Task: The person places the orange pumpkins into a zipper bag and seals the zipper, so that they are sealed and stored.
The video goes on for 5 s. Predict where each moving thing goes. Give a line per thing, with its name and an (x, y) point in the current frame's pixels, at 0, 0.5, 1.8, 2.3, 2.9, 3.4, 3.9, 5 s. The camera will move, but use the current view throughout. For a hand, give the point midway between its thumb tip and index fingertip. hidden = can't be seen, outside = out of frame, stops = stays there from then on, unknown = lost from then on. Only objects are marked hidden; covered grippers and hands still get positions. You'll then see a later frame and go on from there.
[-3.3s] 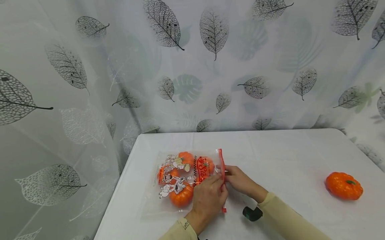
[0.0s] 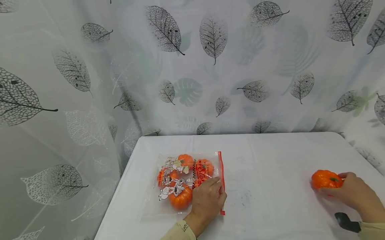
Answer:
small orange pumpkin: (327, 181) (288, 176) (226, 184) (220, 186) (215, 185) hidden hidden hidden
left hand: (226, 187) (227, 187) (224, 185) (225, 186) (226, 186) (225, 186) (226, 185) (232, 199)
right hand: (336, 188) (293, 177) (227, 186) (221, 187) (225, 184) (220, 187) (220, 185) (234, 179)

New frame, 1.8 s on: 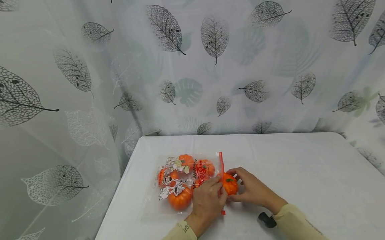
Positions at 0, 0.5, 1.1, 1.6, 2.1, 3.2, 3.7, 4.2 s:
small orange pumpkin: (227, 185) (222, 187) (217, 185) hidden hidden hidden (208, 186) (208, 186)
left hand: (226, 185) (226, 186) (227, 187) (227, 187) (227, 186) (233, 200) (229, 202) (225, 206)
right hand: (229, 186) (223, 187) (227, 185) (222, 188) (222, 185) (235, 180) (236, 188) (230, 202)

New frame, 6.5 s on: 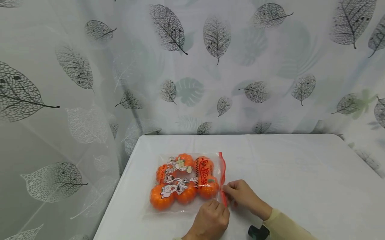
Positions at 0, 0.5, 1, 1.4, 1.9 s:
right hand: (224, 192) (222, 186) (223, 180) (223, 172) (225, 164)

